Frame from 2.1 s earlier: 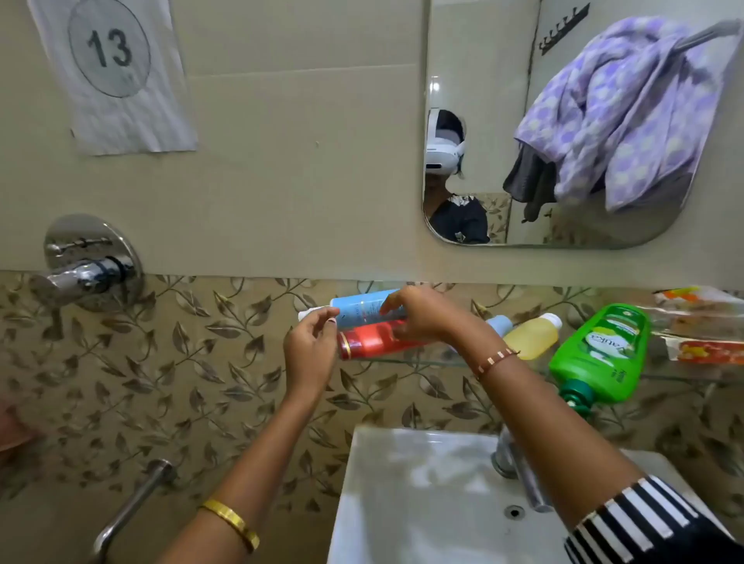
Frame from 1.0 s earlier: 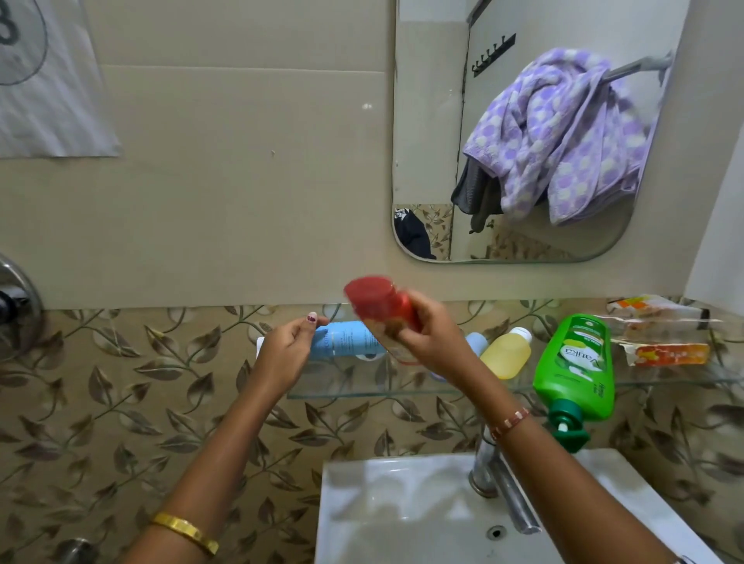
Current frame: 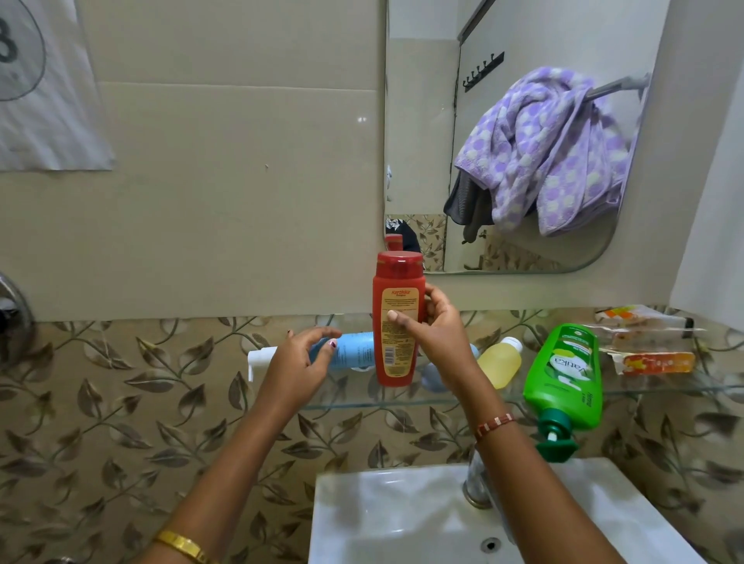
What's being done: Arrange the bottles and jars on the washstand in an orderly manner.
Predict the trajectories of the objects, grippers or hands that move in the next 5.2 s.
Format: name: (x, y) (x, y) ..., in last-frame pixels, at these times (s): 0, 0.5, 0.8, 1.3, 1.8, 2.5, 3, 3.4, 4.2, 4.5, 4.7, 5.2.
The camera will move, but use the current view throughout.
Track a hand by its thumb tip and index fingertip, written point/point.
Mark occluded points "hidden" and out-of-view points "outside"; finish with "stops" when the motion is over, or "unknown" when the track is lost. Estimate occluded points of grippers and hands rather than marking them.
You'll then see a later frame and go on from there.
red shampoo bottle: (399, 317) (394, 316) (394, 316) (394, 316) (394, 316) (394, 316) (387, 318) (367, 316) stops
blue bottle with white pump: (329, 354) (319, 354) (318, 353) (294, 315) (305, 331) (306, 323) stops
small pale blue bottle: (435, 373) (435, 373) (435, 373) (435, 373) (435, 373) (435, 373) (435, 373) (435, 373) (444, 350) (438, 349) (443, 345) (419, 341)
left hand: (333, 341)/(342, 333) (255, 350)/(266, 343) (243, 367)/(253, 357) (260, 364)/(269, 357) (304, 368)/(289, 336) (306, 358)/(309, 337) (368, 360)/(364, 329) (356, 361)/(347, 332) (403, 376)/(413, 355) (410, 374)/(417, 349) (422, 376)/(422, 344) (419, 378)/(412, 339)
right hand: (389, 312)/(403, 285) (320, 340)/(313, 315) (319, 372)/(304, 332) (294, 343)/(300, 301) (289, 343)/(307, 320) (364, 321)/(366, 301) (382, 346)/(387, 324) (366, 344)/(364, 324) (447, 379)/(430, 353) (445, 346)/(443, 326) (442, 321)/(441, 307) (415, 323)/(423, 316)

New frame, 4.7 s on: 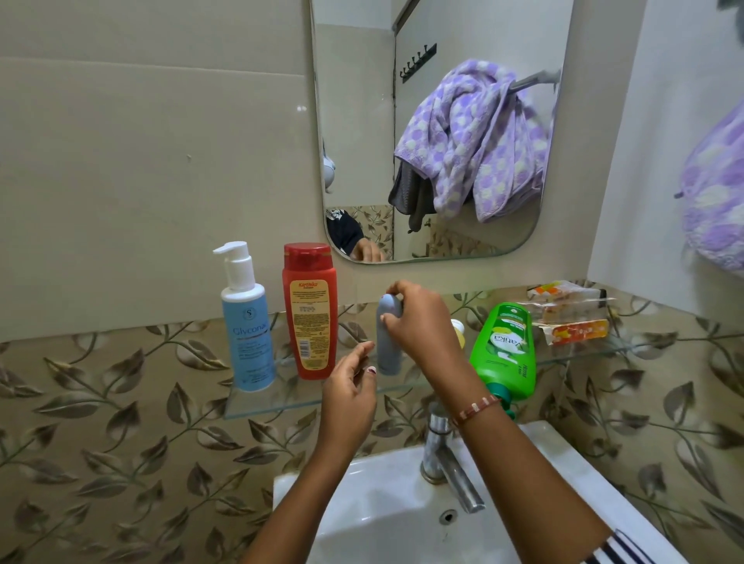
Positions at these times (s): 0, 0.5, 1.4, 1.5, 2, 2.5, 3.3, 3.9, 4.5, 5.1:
small pale blue bottle: (388, 334) (369, 332) stops
small yellow bottle with white cap: (458, 337) (458, 337) (430, 355) (432, 355) (439, 334) (428, 335) (416, 328) stops
green Vatika pump bottle: (505, 355) (505, 355) (505, 355) (505, 355) (505, 355) (505, 355) (505, 355) (506, 359) (516, 323) (505, 270)
left hand: (372, 366)/(370, 335) (369, 369)/(361, 331) (394, 367)/(399, 337) (395, 367)/(400, 339) (416, 356)/(415, 330) (430, 356)/(415, 318) (418, 353)/(399, 320) (458, 382)/(472, 365) (478, 341)/(489, 309) (522, 327)/(481, 274)
right hand: (388, 310)/(387, 296) (362, 315)/(370, 307) (432, 382)/(424, 351) (446, 376)/(427, 350) (448, 347)/(439, 336) (425, 309)/(423, 314) (410, 303)/(414, 291) (517, 401)/(492, 339) (499, 336)/(504, 304) (483, 259)/(497, 249)

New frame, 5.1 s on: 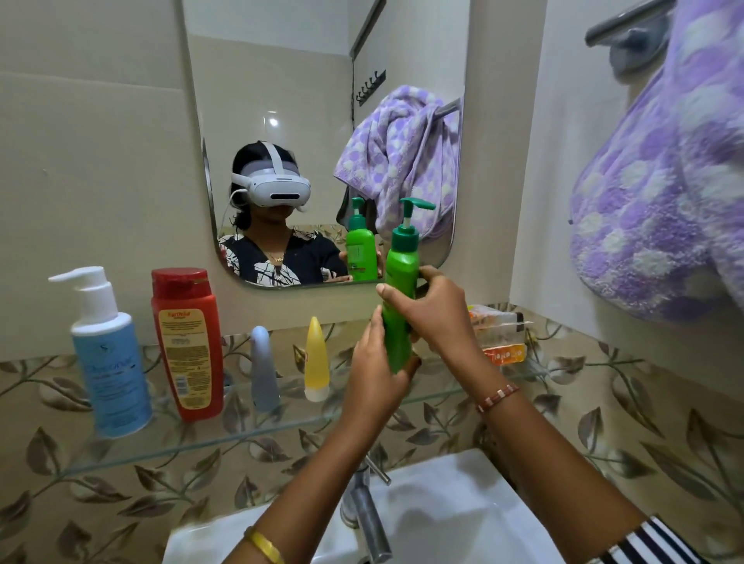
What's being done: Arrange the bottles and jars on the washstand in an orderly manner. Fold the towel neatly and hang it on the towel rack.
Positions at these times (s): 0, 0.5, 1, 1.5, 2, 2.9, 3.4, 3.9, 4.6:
green Vatika pump bottle: (400, 297) (398, 307) (378, 301) stops
purple and white patterned towel: (667, 186) (667, 186) (667, 186) (667, 186) (667, 186) (667, 186) (667, 186) outside outside
left hand: (422, 355)/(383, 299) (387, 350)/(376, 307) (378, 378)/(351, 336) (378, 381)/(350, 335) (374, 381)/(353, 339) (379, 376)/(390, 349) (551, 186)/(583, 138) outside outside
right hand: (378, 285)/(400, 273) (399, 331)/(400, 314) (381, 363)/(386, 342) (379, 366)/(386, 340) (379, 365)/(388, 345) (397, 360)/(404, 336) (660, 115)/(677, 74) unknown

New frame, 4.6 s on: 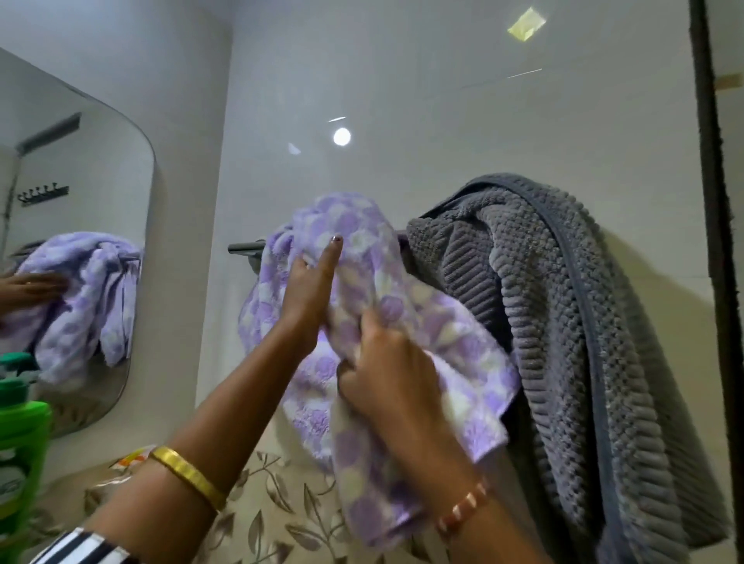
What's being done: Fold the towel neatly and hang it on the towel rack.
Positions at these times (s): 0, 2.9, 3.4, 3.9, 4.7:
purple and white patterned towel: (372, 349) outside outside hidden hidden
left hand: (338, 236)/(337, 237) outside outside outside outside

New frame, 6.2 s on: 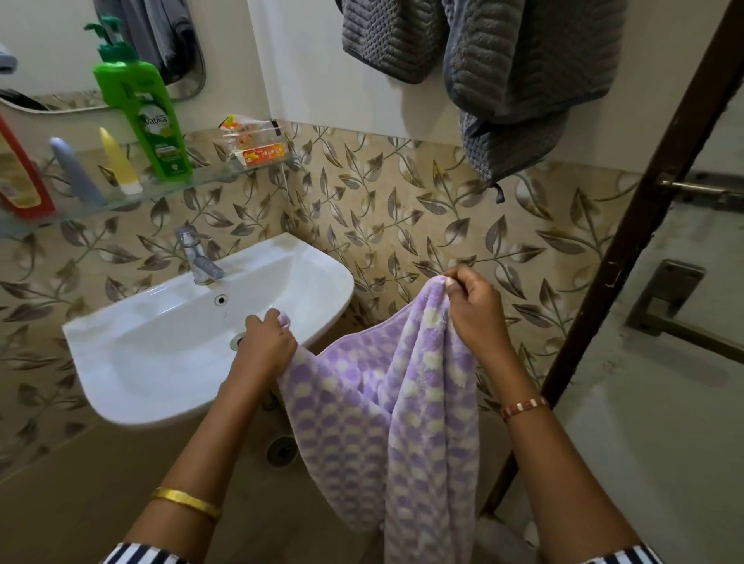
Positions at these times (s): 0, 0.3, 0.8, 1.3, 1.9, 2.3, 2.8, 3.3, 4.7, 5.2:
purple and white patterned towel: (389, 419) (387, 433) (367, 424) (375, 425) (373, 395) (391, 426) (372, 405) (384, 430) (373, 466) (374, 459)
left hand: (277, 325)/(283, 324) (334, 321)/(350, 313) (347, 268)/(362, 285) (363, 285)/(377, 261) (284, 241)/(306, 257) (387, 296)/(407, 290) (301, 261)/(323, 258) (331, 292)/(344, 313) (367, 324)/(376, 351) (370, 323)/(385, 315)
right hand: (448, 276)/(437, 282) (395, 309)/(384, 313) (379, 314)/(390, 332) (359, 292)/(361, 297) (419, 340)/(434, 348) (373, 286)/(384, 303) (419, 330)/(430, 338) (403, 346)/(423, 343) (375, 362)/(382, 359) (364, 325)/(375, 343)

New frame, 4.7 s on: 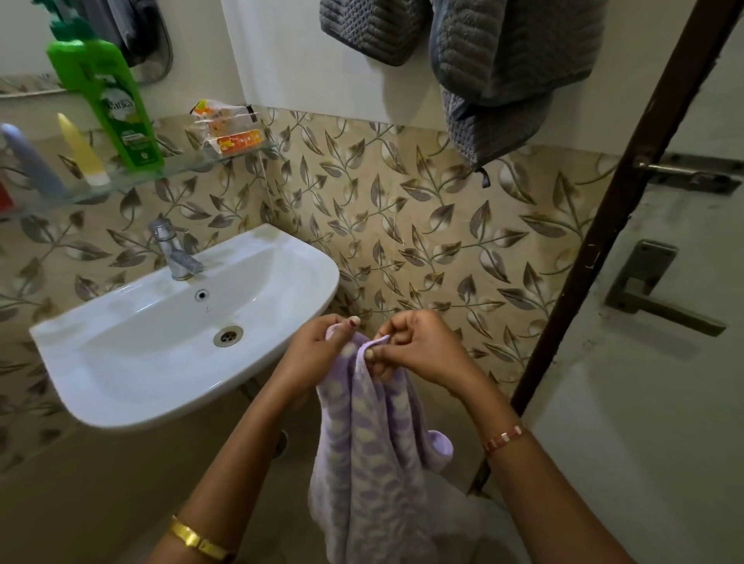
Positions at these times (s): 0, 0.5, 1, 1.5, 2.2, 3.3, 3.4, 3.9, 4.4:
purple and white patterned towel: (370, 454) (370, 446) (393, 450) (376, 414) (343, 403) (390, 406) (375, 406) (322, 389) (338, 379)
left hand: (357, 313)/(367, 340) (361, 312)/(375, 304) (372, 333)/(376, 319) (347, 295)/(368, 289) (294, 255)/(311, 243) (337, 307)/(360, 291) (340, 297)/(367, 282) (295, 279)/(324, 261) (296, 271)/(318, 252)
right hand: (367, 351)/(374, 347) (355, 314)/(366, 332) (362, 316)/(369, 316) (384, 344)/(364, 305) (372, 400)/(360, 375) (395, 332)/(392, 319) (397, 349)/(395, 333) (377, 389)/(419, 323) (350, 366)/(362, 298)

